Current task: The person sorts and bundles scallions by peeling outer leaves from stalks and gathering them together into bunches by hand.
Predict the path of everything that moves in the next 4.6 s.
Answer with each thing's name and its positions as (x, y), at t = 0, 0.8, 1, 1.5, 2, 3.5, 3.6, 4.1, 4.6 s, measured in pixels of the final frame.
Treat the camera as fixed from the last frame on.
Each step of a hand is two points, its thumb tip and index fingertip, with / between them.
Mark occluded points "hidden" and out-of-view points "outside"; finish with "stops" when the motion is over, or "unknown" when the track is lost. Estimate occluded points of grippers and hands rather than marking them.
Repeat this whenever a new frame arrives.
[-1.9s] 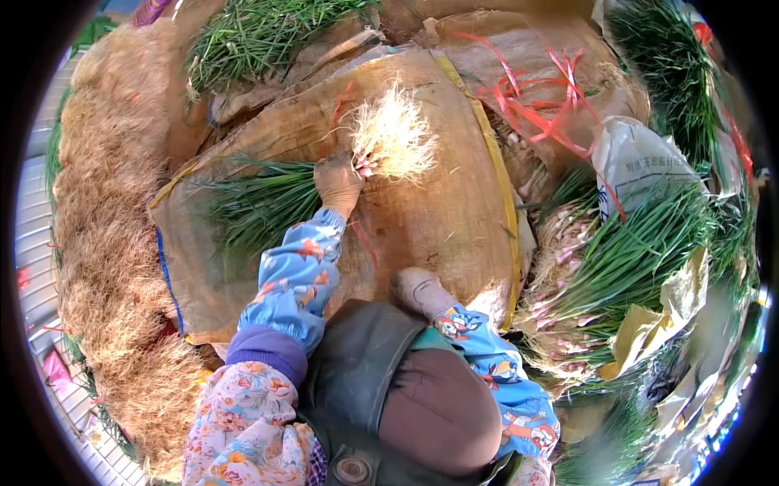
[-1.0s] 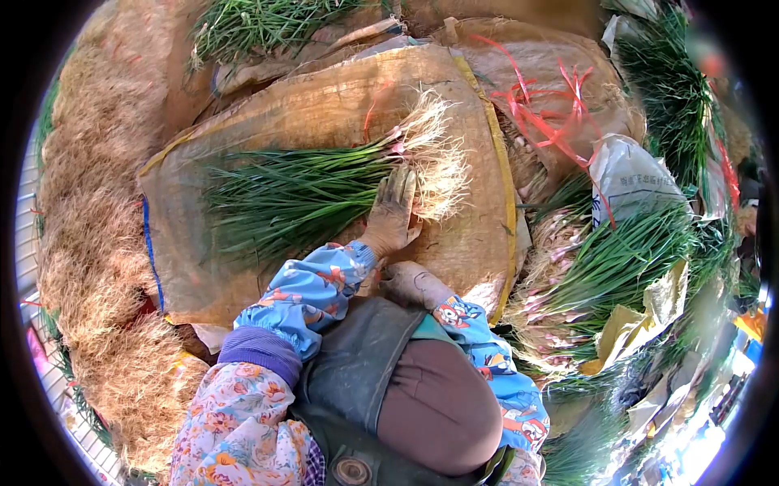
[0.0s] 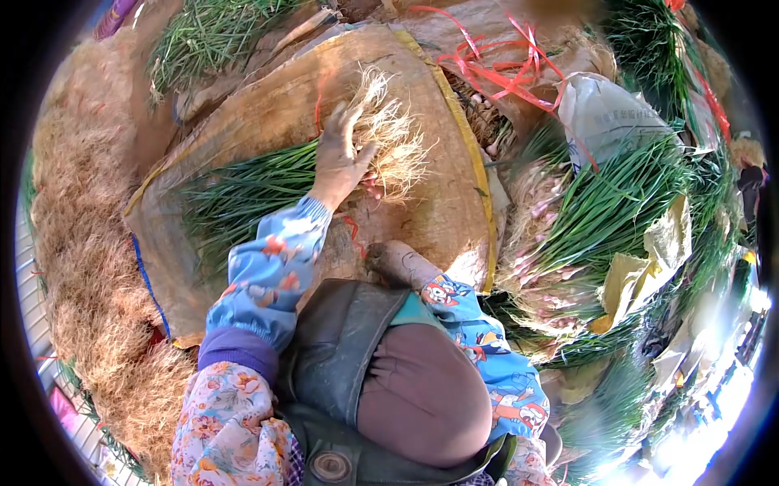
bunch of peeled scallions: (304, 173) (453, 210) stops
single scallion stalk: hidden hidden hidden (501, 347) (541, 383) (621, 323) (617, 327) hidden hidden
left hand: (371, 143)/(360, 110) (387, 183)/(390, 166) (499, 296)/(497, 287) (488, 335)/(490, 328) (547, 370)/(549, 369) (600, 341)/(600, 325) (596, 342)/(595, 331) (598, 381)/(592, 371) (574, 358)/(568, 357)
right hand: (378, 276)/(368, 266) (419, 283)/(426, 260) (451, 341)/(464, 329) (493, 378)/(496, 369) (420, 405)/(433, 394) (553, 349)/(564, 356) (551, 349)/(558, 359) (564, 379)/(565, 384) (570, 369)/(568, 367)

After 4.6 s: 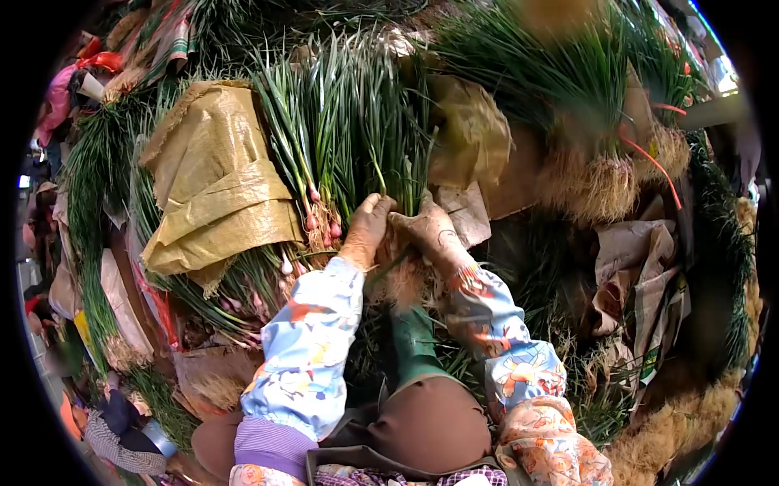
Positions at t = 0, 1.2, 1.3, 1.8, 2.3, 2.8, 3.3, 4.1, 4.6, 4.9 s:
bunch of peeled scallions: hidden (194, 302) (236, 287) (250, 288) (162, 301) (205, 287) (232, 294) (203, 299) (258, 290) (229, 298)
pile of unpeeled scallions: (392, 164) (266, 205) stops
left hand: (388, 199)/(393, 203) (213, 317)/(235, 305) (275, 327)/(296, 323) (277, 312)/(296, 310) (177, 321)/(198, 306) (233, 304)/(256, 294) (248, 317)/(264, 301) (225, 316)/(259, 297) (292, 311)/(310, 306) (261, 307)/(285, 297)
right hand: (393, 215)/(413, 198) (295, 225)/(312, 231) (292, 211)/(313, 214) (266, 280)/(270, 288) (398, 282)/(401, 281) (360, 170)/(378, 168) (267, 268)/(274, 261) (352, 196)/(356, 199) (331, 305)/(315, 297) (396, 306)/(403, 296)

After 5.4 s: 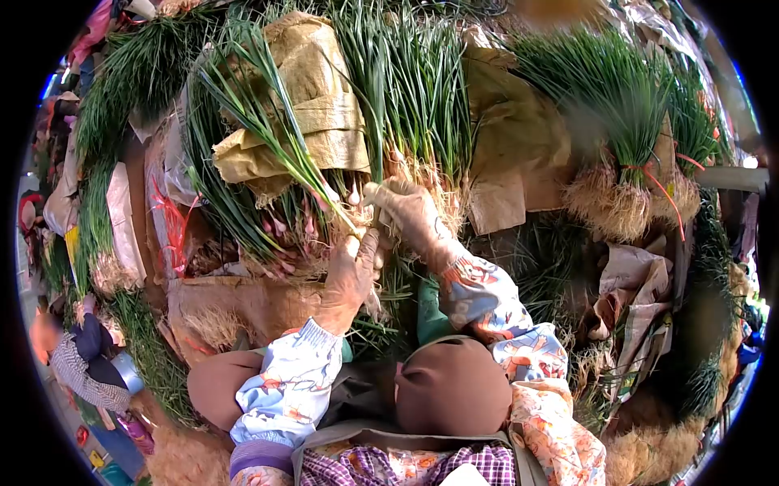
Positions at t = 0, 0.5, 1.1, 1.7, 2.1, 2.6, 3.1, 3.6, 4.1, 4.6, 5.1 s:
bunch of peeled scallions: (341, 211) (329, 210) (265, 203) (330, 211) (321, 210) (292, 196) (317, 202) (240, 221) (298, 206) (302, 202) (308, 204)
left hand: (376, 233)/(382, 246) (348, 232)/(367, 256) (294, 216)/(329, 230) (369, 232)/(372, 245) (351, 236)/(375, 256) (354, 217)/(371, 213) (356, 226)/(379, 235) (273, 226)/(312, 222) (357, 215)/(373, 211) (357, 216)/(371, 207) (354, 221)/(374, 237)
right hand: (367, 188)/(367, 196) (421, 266)/(426, 274) (440, 267)/(440, 266) (366, 194)/(363, 197) (441, 200)/(441, 200) (399, 116)/(403, 119) (350, 188)/(348, 203) (453, 279)/(458, 277) (398, 132)/(398, 138) (414, 125)/(414, 129) (429, 251)/(428, 242)

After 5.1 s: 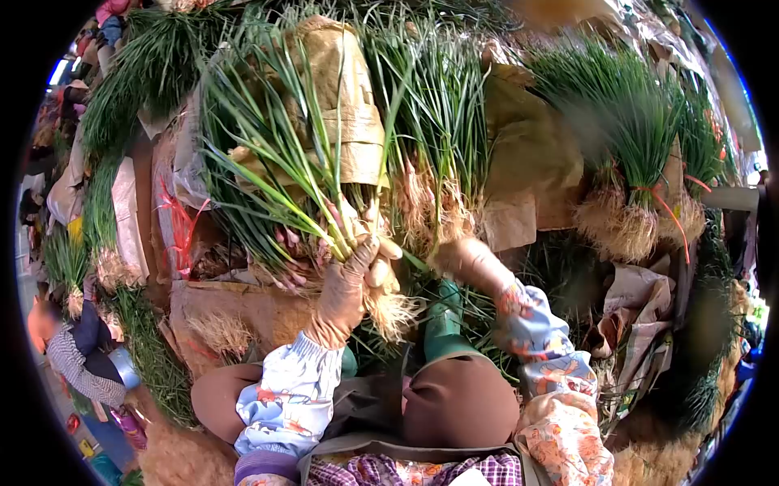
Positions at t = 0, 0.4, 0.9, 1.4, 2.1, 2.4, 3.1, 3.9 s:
left hand: (373, 239)/(392, 256) (361, 246)/(378, 273) (379, 238)/(389, 234) (385, 238)/(397, 238) (387, 243)/(392, 233) (382, 242)/(390, 238) (394, 250)/(406, 260) (385, 239)/(388, 229)
right hand: (439, 267)/(439, 258) (431, 282)/(435, 280) (403, 161)/(402, 165) (426, 155)/(428, 159) (427, 192)/(420, 200) (421, 198)/(419, 197) (392, 214)/(400, 210) (434, 195)/(430, 199)

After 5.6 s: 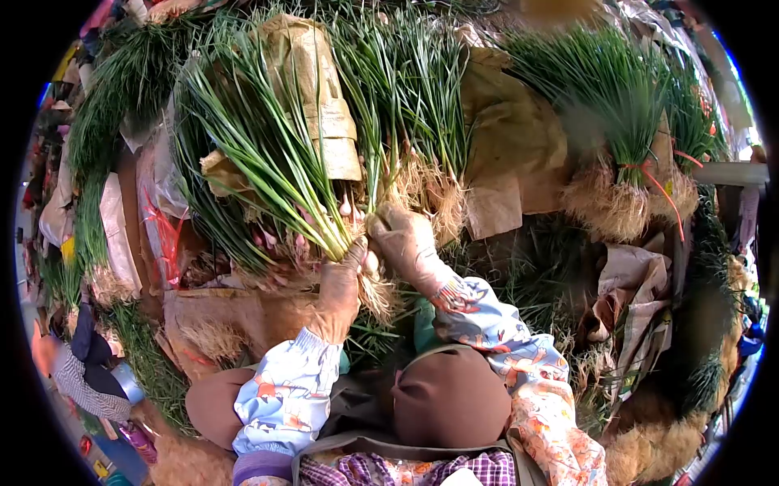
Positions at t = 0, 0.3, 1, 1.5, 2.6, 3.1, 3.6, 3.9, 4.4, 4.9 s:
bunch of peeled scallions: (310, 209) (284, 204) (298, 216) (293, 208) (298, 210) (275, 232) (282, 209) (299, 218) (285, 224) (308, 216)
left hand: (361, 237)/(365, 239) (332, 233)/(350, 222) (348, 233)/(367, 229) (357, 236)/(370, 228) (345, 236)/(366, 242) (322, 242)/(349, 250) (338, 217)/(356, 217) (357, 237)/(372, 248) (342, 243)/(358, 258) (325, 244)/(334, 255)
right hand: (375, 216)/(380, 221) (447, 238)/(450, 240) (451, 229)/(457, 227) (471, 257)/(471, 257) (409, 254)/(404, 261) (438, 201)/(440, 208) (376, 125)/(389, 130) (357, 182)/(342, 192) (426, 187)/(430, 191) (377, 174)/(355, 172)

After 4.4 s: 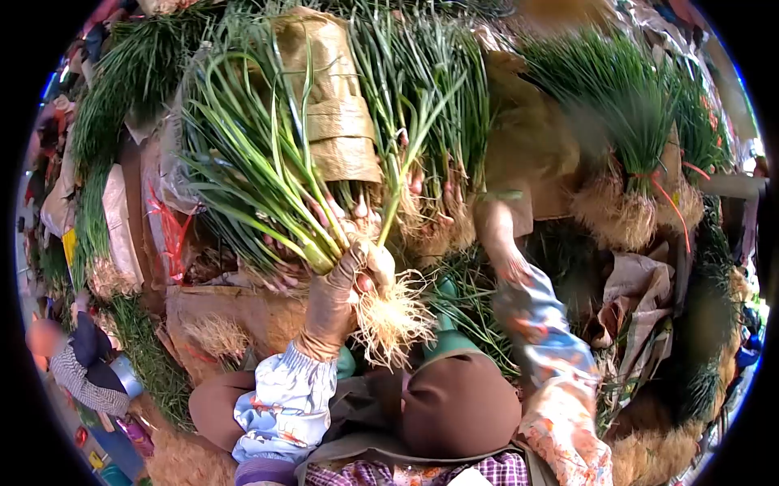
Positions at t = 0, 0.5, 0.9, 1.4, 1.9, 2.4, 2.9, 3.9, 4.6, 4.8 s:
bunch of peeled scallions: (304, 225) (327, 217) (327, 226) (276, 221) (297, 218) (305, 217) (296, 210) (214, 263) (223, 273) (253, 230)
left hand: (365, 247)/(379, 263) (344, 247)/(353, 259) (354, 250)/(368, 262) (337, 227)/(347, 201) (355, 238)/(365, 215) (373, 235)/(378, 225) (338, 224)/(341, 191) (243, 246)/(249, 197) (303, 254)/(292, 205) (297, 228)/(306, 206)
right hand: (442, 189)/(444, 194) (399, 176)/(376, 173) (396, 188)/(381, 190) (404, 226)/(405, 222) (484, 300)/(484, 299) (402, 157)/(403, 164) (424, 245)/(429, 238) (314, 189)/(311, 176) (295, 189)/(303, 192) (398, 155)/(414, 166)

